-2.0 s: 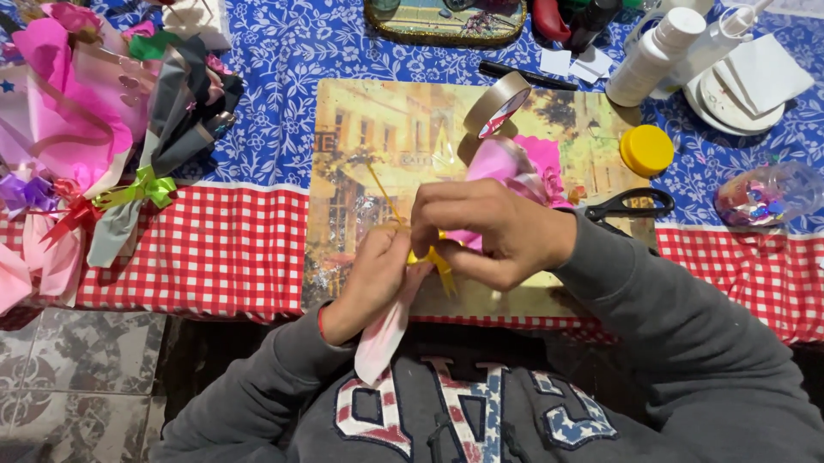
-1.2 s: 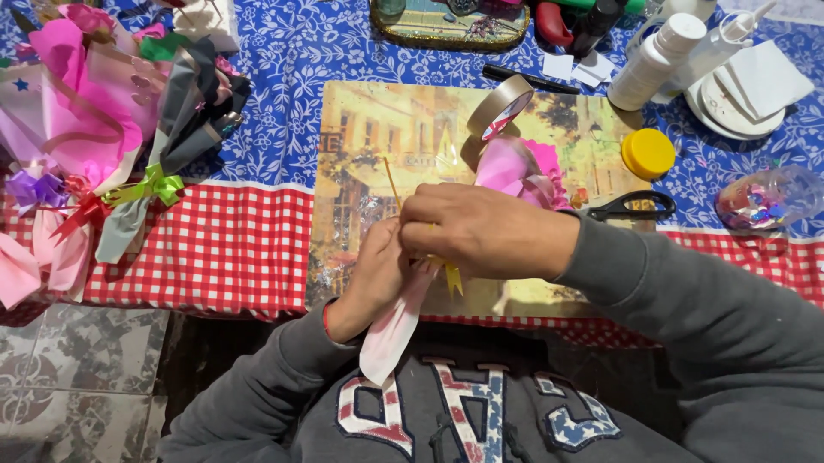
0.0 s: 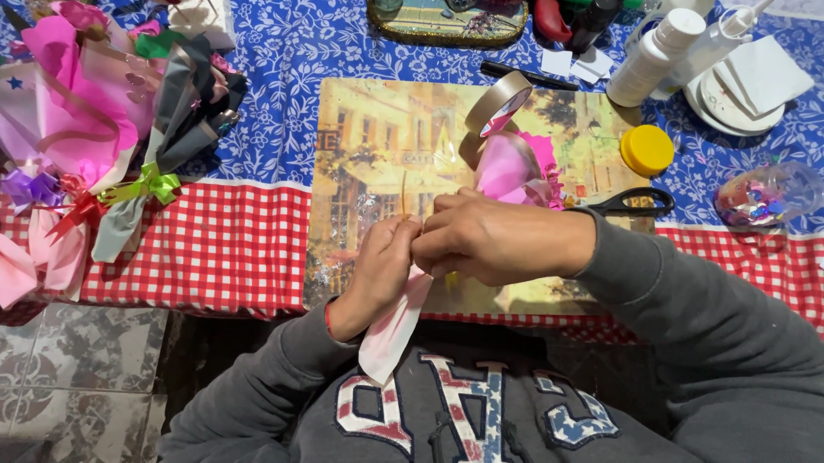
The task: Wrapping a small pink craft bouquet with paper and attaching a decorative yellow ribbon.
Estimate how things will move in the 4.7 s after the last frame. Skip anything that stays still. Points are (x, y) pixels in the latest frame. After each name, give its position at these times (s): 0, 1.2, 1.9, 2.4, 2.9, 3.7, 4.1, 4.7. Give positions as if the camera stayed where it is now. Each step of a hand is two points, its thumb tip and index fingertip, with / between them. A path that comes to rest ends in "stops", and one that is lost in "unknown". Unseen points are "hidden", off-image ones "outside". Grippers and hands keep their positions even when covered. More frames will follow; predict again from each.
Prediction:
small pink paper-wrapped bouquet: (500, 183) (502, 165) (501, 179) (502, 182) (491, 180) (491, 180) (488, 193) (472, 227)
yellow ribbon bow: (448, 275) (440, 251) (427, 247) (433, 248) (430, 249) (429, 248) (427, 243) (427, 240)
left hand: (413, 219)/(426, 243) (416, 218)/(421, 236) (398, 206)/(403, 228) (401, 211)/(415, 213) (411, 228)/(395, 231) (408, 225)/(407, 215) (397, 214)/(407, 217) (404, 222)/(408, 219)
right hand: (441, 277)/(440, 268) (431, 220)/(429, 210) (417, 220)/(414, 210) (410, 210)/(411, 201) (401, 203)/(403, 195) (399, 197)/(403, 170) (409, 215)/(416, 195) (417, 178)/(417, 201)

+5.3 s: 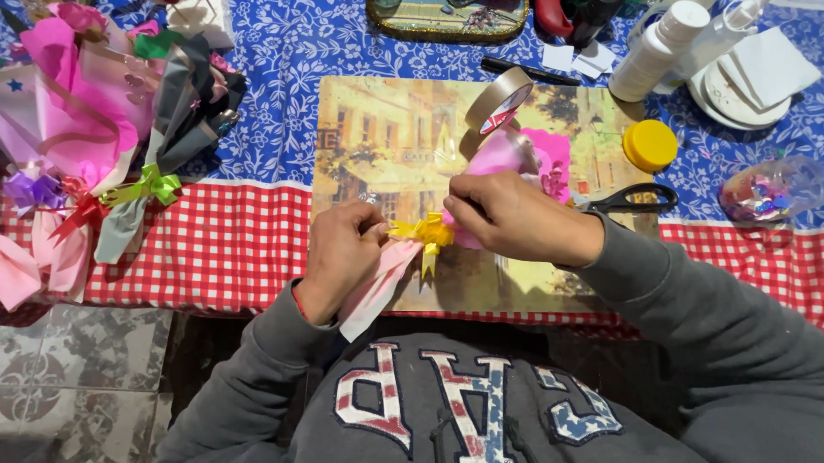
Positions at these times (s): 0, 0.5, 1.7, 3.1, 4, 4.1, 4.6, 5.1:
small pink paper-wrapped bouquet: (479, 186) (476, 199) (470, 197) (442, 221) (474, 212) (475, 206) (484, 206) (484, 206)
yellow ribbon bow: (431, 233) (435, 224) (431, 258) (410, 277) (481, 270) (496, 279) (481, 267) (484, 259)
thin yellow ribbon strip: hidden hidden hidden (471, 288) (541, 266) (563, 268) (548, 274) (556, 272)
left hand: (383, 226)/(379, 225) (391, 221)/(400, 219) (359, 209)/(355, 234) (396, 279)/(380, 249) (449, 297)/(435, 241) (446, 305)/(428, 234) (461, 291)/(463, 278) (427, 254)/(423, 234)
right hand: (445, 209)/(464, 212) (492, 220)/(487, 207) (464, 215)/(470, 234) (447, 296)/(452, 288) (499, 269)/(502, 273) (515, 275)/(524, 282) (494, 266)/(506, 269) (501, 262)/(500, 237)

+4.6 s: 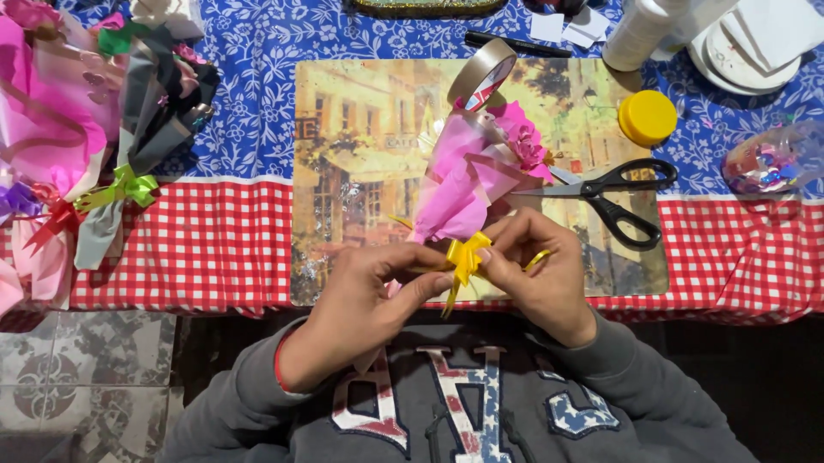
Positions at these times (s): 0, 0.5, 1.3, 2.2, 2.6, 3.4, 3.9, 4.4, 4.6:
yellow ribbon bow: (466, 255) (473, 246) (448, 250) (370, 218) (394, 220) (419, 231) (425, 241) (453, 248) (455, 253)
thin yellow ribbon strip: (537, 260) (547, 256) (521, 274) (580, 305) (714, 389) (589, 248) (547, 201) (579, 218) (579, 218)
left hand: (444, 281)/(447, 267) (402, 246)/(399, 225) (443, 265)/(441, 244) (370, 234)/(369, 218) (394, 236)/(390, 225) (415, 247)/(412, 227) (423, 263)/(413, 244) (437, 277)/(434, 248) (384, 241)/(389, 229)
right hand: (481, 253)/(495, 255) (490, 247)/(489, 221) (465, 260)/(463, 224) (543, 321)/(547, 313) (690, 451)/(619, 427) outside (547, 235)/(554, 195) (471, 254)/(469, 238) (466, 249)/(458, 240)

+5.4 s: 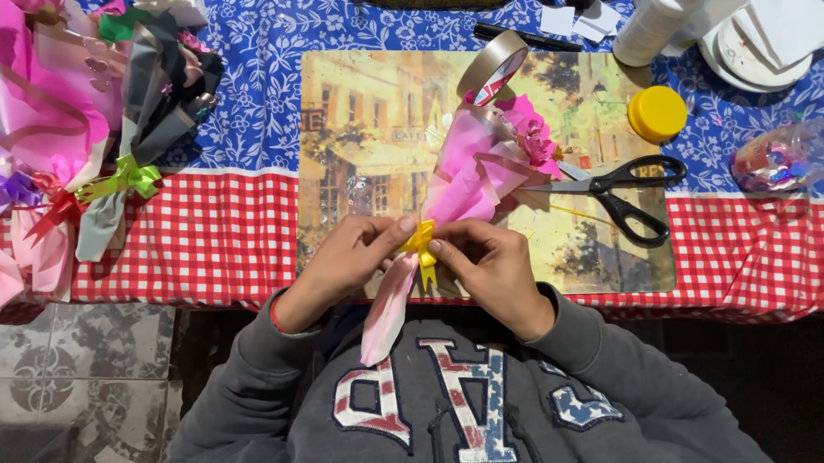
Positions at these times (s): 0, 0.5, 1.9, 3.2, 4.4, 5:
small pink paper-wrapped bouquet: (463, 190) (464, 188) (502, 237) (487, 198) (503, 215) (493, 272)
yellow ribbon bow: (422, 240) (428, 240) (425, 282) (400, 263) (423, 268) (398, 284)
left hand: (409, 226)/(418, 242) (425, 242)/(422, 242) (411, 291)/(415, 277) (393, 271)/(406, 255) (406, 280)/(428, 263) (396, 293)/(413, 257)
right hand: (437, 246)/(436, 236) (439, 244)/(449, 234) (466, 232)/(448, 206) (531, 240)/(504, 216) (449, 175)/(434, 165) (436, 198)/(422, 196)

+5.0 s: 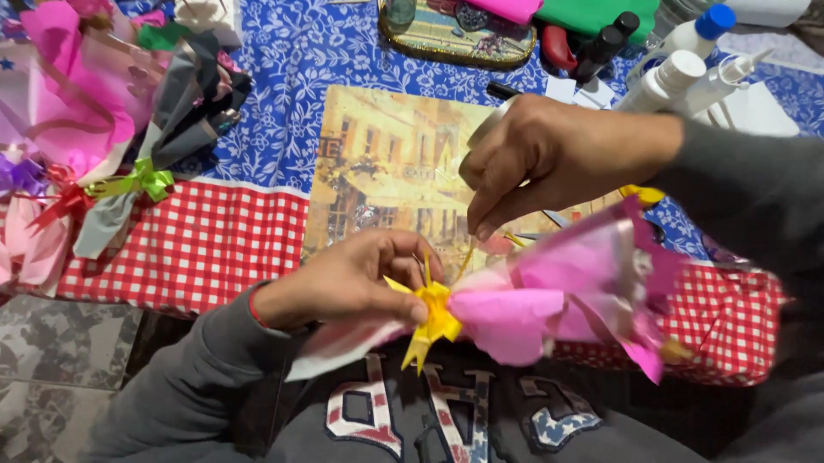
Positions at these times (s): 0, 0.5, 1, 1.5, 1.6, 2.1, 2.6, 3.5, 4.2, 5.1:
small pink paper-wrapped bouquet: (521, 309) (516, 203) (497, 205) (494, 207) (495, 205) (492, 207) (485, 208) (487, 207) (494, 204) (495, 200)
yellow ribbon bow: (434, 313) (430, 266) (426, 264) (421, 264) (422, 264) (420, 262) (412, 265) (411, 256) (414, 249) (422, 254)
left hand: (426, 321)/(440, 288) (423, 272)/(431, 252) (424, 268)/(424, 248) (407, 244)/(405, 240) (407, 246)/(406, 240) (409, 238)/(409, 236) (398, 227)/(393, 227) (391, 215)/(385, 229) (403, 224)/(417, 231) (416, 242)/(413, 241)
right hand: (484, 237)/(471, 234) (430, 244)/(415, 230) (432, 211)/(440, 210) (427, 209)/(435, 210) (426, 208)/(434, 210) (418, 213)/(427, 203) (401, 243)/(411, 237) (426, 244)/(405, 226) (417, 225)/(415, 218) (415, 221)/(412, 215)

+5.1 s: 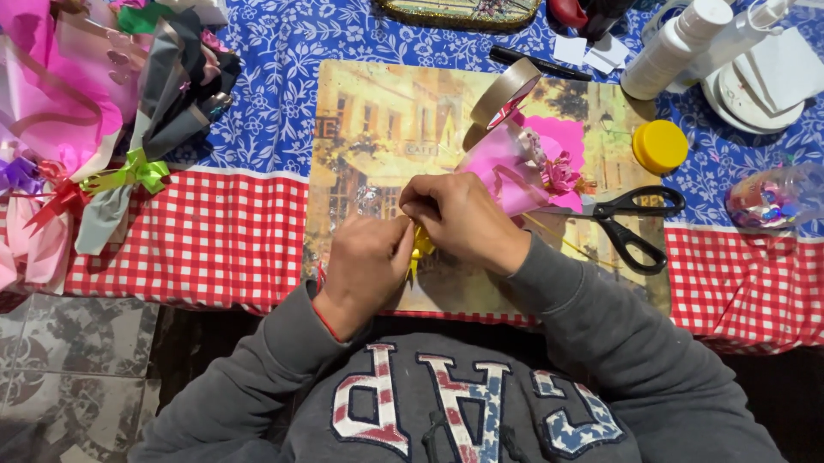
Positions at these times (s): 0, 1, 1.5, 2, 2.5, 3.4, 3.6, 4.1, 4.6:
left hand: (412, 231)/(410, 230) (409, 224)/(418, 220) (413, 219)/(424, 223) (411, 219)/(418, 223) (405, 219)/(417, 223) (390, 236)/(383, 235) (388, 238)/(383, 236) (391, 226)/(385, 241) (414, 232)/(411, 231)
right hand: (410, 208)/(408, 202) (418, 221)/(418, 209) (424, 235)/(424, 214) (425, 230)/(429, 218) (423, 233)/(413, 211) (442, 238)/(432, 225) (449, 244)/(439, 229) stops

